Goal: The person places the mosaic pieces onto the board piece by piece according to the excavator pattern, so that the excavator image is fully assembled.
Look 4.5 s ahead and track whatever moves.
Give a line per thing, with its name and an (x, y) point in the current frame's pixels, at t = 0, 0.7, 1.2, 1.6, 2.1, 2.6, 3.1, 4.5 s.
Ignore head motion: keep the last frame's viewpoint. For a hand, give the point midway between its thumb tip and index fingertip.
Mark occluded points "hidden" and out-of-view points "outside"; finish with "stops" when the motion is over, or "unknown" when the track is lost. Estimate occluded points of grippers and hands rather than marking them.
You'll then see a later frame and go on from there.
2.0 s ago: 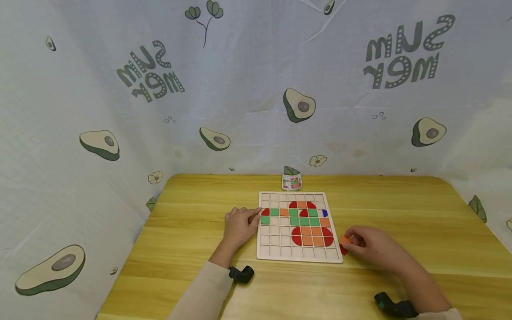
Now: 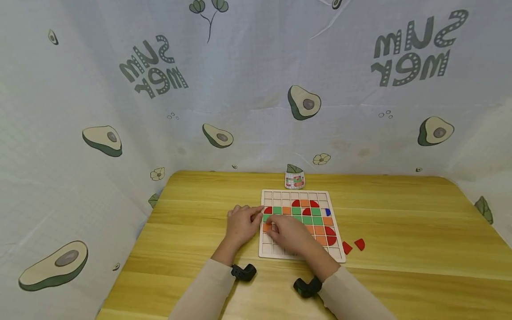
red quarter-circle tile: (346, 247) (346, 247) (346, 247) (346, 247) (347, 248) (348, 246) (351, 244) (267, 236)
right hand: (275, 231) (288, 241) (322, 242) (357, 244) (355, 252) (355, 252) (360, 251) (276, 240)

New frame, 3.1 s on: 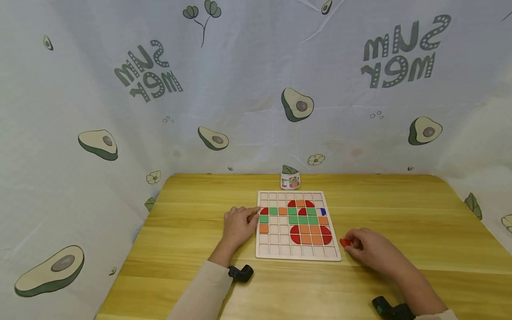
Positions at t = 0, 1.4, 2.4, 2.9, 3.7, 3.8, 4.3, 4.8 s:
red quarter-circle tile: (346, 242) (263, 236) stops
red quarter-circle tile: (355, 241) (355, 241) (355, 241) (355, 241) (355, 241) (355, 241) (360, 243) (345, 239)
right hand: (354, 249) (272, 240) (272, 239) (275, 240) (353, 242) (360, 245) (367, 247) (351, 245)

